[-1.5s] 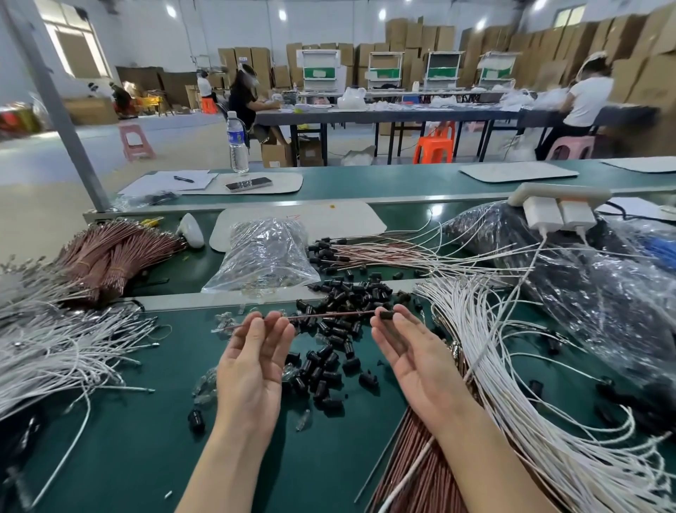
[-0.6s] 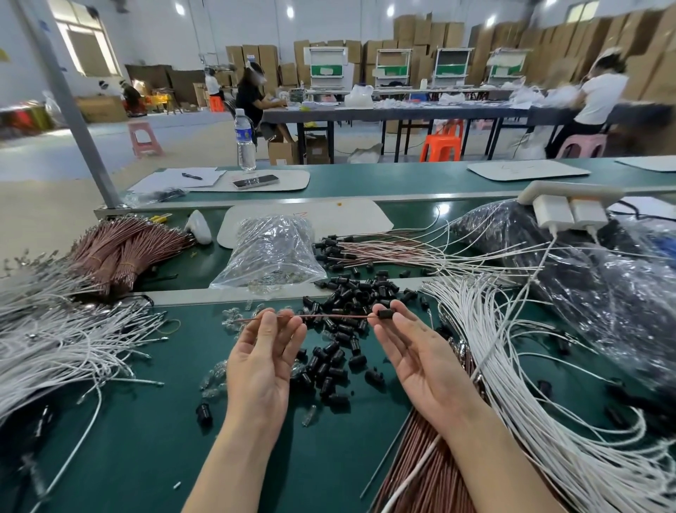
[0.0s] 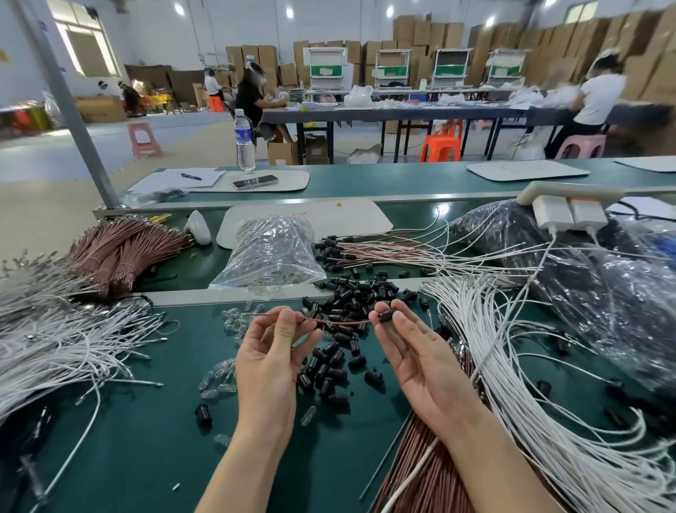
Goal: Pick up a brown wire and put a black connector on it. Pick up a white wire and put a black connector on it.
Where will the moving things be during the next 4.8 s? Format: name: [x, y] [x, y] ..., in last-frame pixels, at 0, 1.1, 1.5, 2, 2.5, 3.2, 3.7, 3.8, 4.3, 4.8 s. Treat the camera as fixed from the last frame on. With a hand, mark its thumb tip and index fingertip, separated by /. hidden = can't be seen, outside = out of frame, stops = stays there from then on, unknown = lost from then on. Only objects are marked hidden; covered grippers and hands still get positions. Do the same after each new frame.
brown wire: [315, 320] [424, 301] [550, 311] [564, 312] [472, 296] [459, 302] [426, 305] [423, 306] [411, 314] [406, 323]
black connector: [387, 315] [403, 305] [524, 305] [524, 305] [443, 300] [430, 307] [396, 314] [389, 317] [377, 326] [375, 328]
white wire: hidden hidden hidden hidden [293, 307] [279, 337] [251, 365] stops
left hand: [287, 314]/[291, 313] [346, 331]/[345, 322] [444, 316]/[440, 339] [459, 300]/[455, 315] [225, 275]/[245, 285] [370, 390]/[373, 377] [335, 341]/[337, 336] [335, 348]/[337, 339] [334, 343]/[335, 341] [337, 344]/[339, 336]
right hand: [395, 319]/[384, 304] [407, 314]/[401, 293] [526, 311]/[534, 296] [526, 309]/[535, 295] [443, 301]/[446, 286] [437, 306]/[429, 291] [403, 317]/[395, 297] [398, 319]/[388, 301] [383, 325]/[371, 311] [383, 331]/[369, 320]

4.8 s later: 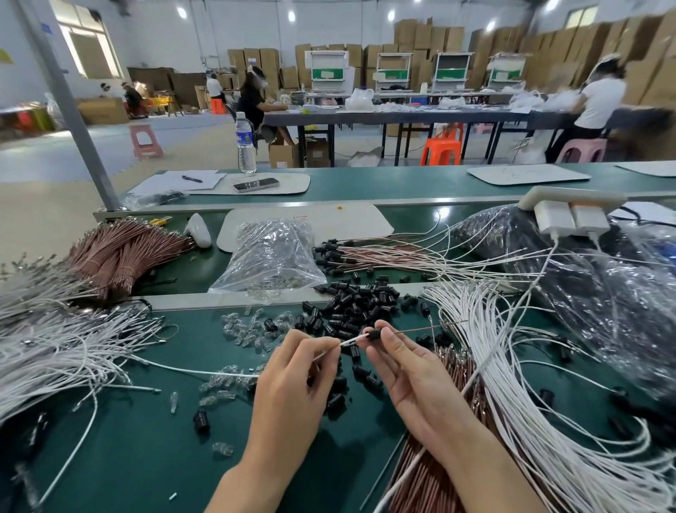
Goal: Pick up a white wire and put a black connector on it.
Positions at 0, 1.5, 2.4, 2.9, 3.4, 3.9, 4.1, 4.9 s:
brown wire: [407, 330] [388, 337] [403, 319] [408, 323] [411, 325] [406, 323] [409, 329] [415, 346]
black connector: [375, 334] [352, 350] [380, 330] [383, 332] [381, 332] [422, 322] [376, 344] [363, 351]
white wire: [246, 376] [267, 375] [312, 356] [339, 343] [349, 343] [377, 332] [419, 322] [436, 338]
left hand: [336, 351]/[339, 343] [338, 359]/[347, 344] [330, 358]/[336, 346] [330, 354]/[334, 341] [334, 359]/[338, 348] [328, 360]/[331, 351] [342, 362]/[345, 357] [341, 369]/[343, 357]
right hand: [383, 338]/[369, 326] [361, 339]/[358, 336] [421, 311]/[413, 310] [459, 302]/[445, 300] [396, 317]/[376, 312] [433, 312]/[413, 303] [387, 325]/[362, 319] [372, 328]/[345, 325]

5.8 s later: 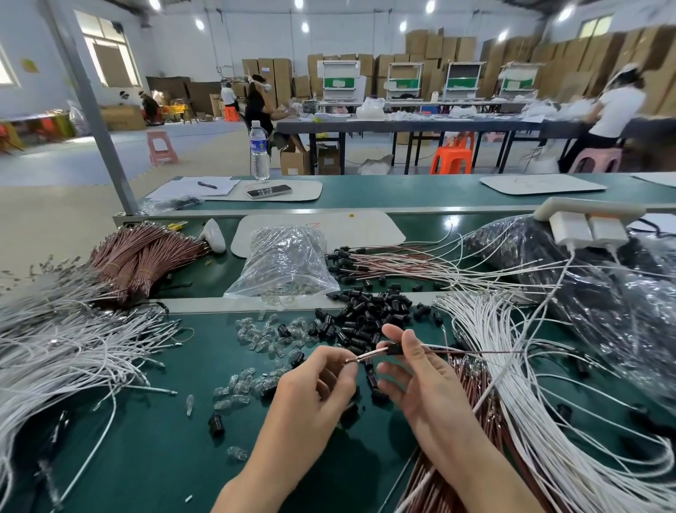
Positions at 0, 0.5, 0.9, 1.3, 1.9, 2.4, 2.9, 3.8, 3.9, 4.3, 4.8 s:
brown wire: [431, 352] [438, 358] [438, 356] [440, 357] [440, 354] [437, 356] [436, 355] [447, 352] [450, 351] [457, 354] [450, 349]
black connector: [395, 349] [373, 361] [390, 355] [399, 354] [398, 355] [390, 358] [391, 358] [411, 351] stops
white wire: [454, 350] [463, 353] [462, 354] [463, 349] [464, 350] [461, 351] [460, 346] [467, 336] [471, 335] [478, 335] [471, 337]
left hand: [355, 370]/[358, 368] [360, 369]/[366, 367] [358, 367]/[363, 364] [361, 369]/[367, 369] [355, 365]/[360, 358] [352, 362]/[357, 362] [352, 365]/[356, 376] [281, 351]/[288, 336] [289, 344]/[294, 334] [304, 323]/[310, 319] [359, 350]/[368, 342]
right hand: [401, 338]/[375, 333] [383, 346]/[358, 340] [371, 353]/[372, 346] [381, 355]/[381, 347] [377, 354]/[381, 346] [364, 363]/[368, 344] [365, 365]/[370, 340] [383, 361]/[381, 342] [383, 360]/[383, 338] [391, 353]/[391, 337] [384, 352]/[397, 349]

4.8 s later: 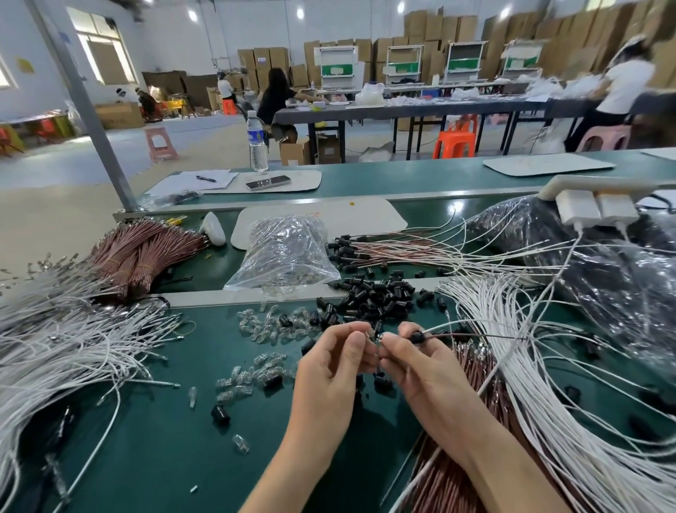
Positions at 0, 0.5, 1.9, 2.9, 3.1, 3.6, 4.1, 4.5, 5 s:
brown wire: [452, 334] [449, 336] [450, 334] [445, 339] [445, 337] [446, 341] [442, 341] [442, 339] [434, 331]
black connector: [416, 337] [416, 337] [414, 339] [408, 345] [411, 342] [411, 346] [405, 348] [405, 344] [375, 345]
white wire: [474, 320] [470, 319] [471, 321] [467, 325] [467, 324] [468, 327] [465, 329] [466, 327] [455, 318]
clear plastic insert: [373, 338] [374, 338] [373, 346] [370, 352] [374, 347] [375, 352] [370, 357] [368, 353] [362, 350]
left hand: [360, 338]/[369, 329] [361, 340]/[372, 332] [360, 342]/[374, 333] [363, 350]/[373, 341] [366, 351]/[375, 332] [370, 362]/[375, 344] [374, 364]/[375, 354] [371, 361]/[369, 352] [369, 357]/[369, 349]
right hand: [385, 338]/[398, 336] [386, 338]/[397, 337] [385, 344]/[394, 340] [378, 350]/[390, 346] [382, 348]/[393, 343] [381, 352]/[391, 345] [376, 355]/[376, 345] [382, 346]/[377, 328] [386, 337]/[364, 334]

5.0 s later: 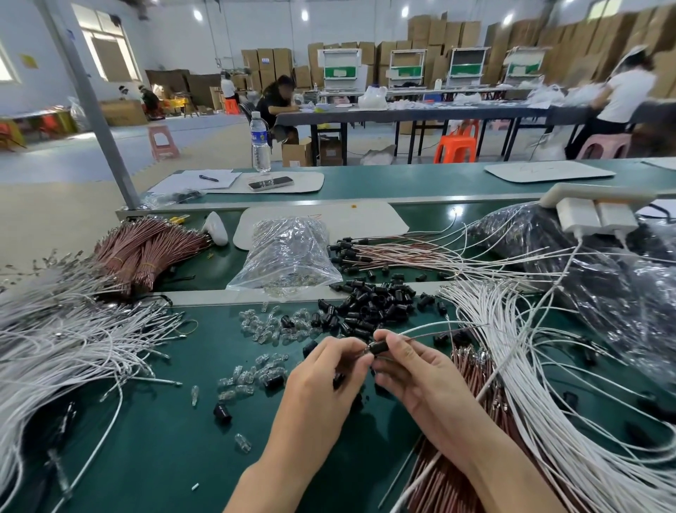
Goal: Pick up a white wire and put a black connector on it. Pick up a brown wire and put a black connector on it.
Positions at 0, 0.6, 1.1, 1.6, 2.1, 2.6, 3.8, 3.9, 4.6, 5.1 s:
brown wire: [436, 334] [437, 336] [424, 343] [413, 350] [410, 346] [336, 311] hidden hidden hidden hidden
black connector: [378, 347] [372, 343] [353, 342] [340, 348] [335, 345] [253, 310] hidden hidden hidden hidden
white wire: [457, 322] [459, 327] [448, 340] [438, 345] [436, 341] [363, 307] hidden hidden hidden hidden
brown wire: hidden hidden hidden hidden hidden hidden hidden hidden [341, 320] [316, 325]
left hand: [373, 358]/[372, 351] [362, 353]/[365, 340] [364, 342]/[348, 335] [349, 338]/[342, 364] [344, 339]/[350, 361] [240, 307]/[265, 303] [443, 388]/[427, 399] [438, 385]/[430, 403] [332, 293]/[338, 284] [291, 324]/[292, 320]
right hand: [389, 338]/[367, 335] [385, 339]/[384, 331] [376, 346]/[373, 337] [375, 351]/[366, 349] [380, 337]/[364, 338] [426, 311]/[407, 304] [469, 290]/[460, 280] [470, 294]/[461, 284] [461, 322]/[446, 299] [429, 331]/[433, 321]

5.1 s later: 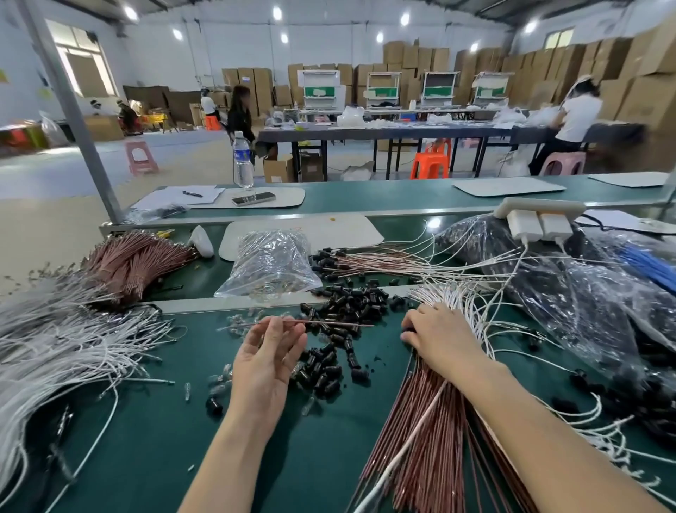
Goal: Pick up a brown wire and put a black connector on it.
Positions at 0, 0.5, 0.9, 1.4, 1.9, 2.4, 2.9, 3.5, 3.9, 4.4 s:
brown wire: [299, 322] [295, 315] [295, 313] [305, 313] [311, 318] [314, 322] [324, 319] [378, 317] [429, 304] [527, 325]
black connector: hidden [372, 313] [374, 314] [387, 310] [391, 307] [386, 311] [380, 314] [374, 319] [411, 303] [492, 306]
left hand: [277, 321]/[277, 318] [272, 316]/[275, 314] [273, 315]/[278, 315] [284, 319]/[289, 318] [296, 322]/[296, 320] [300, 323]/[299, 320] [304, 321]/[308, 322] [324, 325]/[328, 325] [339, 333]/[345, 338] [446, 321]/[427, 341]
right hand: [399, 326]/[403, 319] [369, 318]/[365, 307] [371, 319]/[369, 305] [398, 308]/[390, 302] [402, 306]/[398, 301] [393, 311]/[392, 303] [386, 316]/[385, 308] [378, 319]/[378, 309] [418, 300]/[419, 296] [495, 302]/[505, 306]

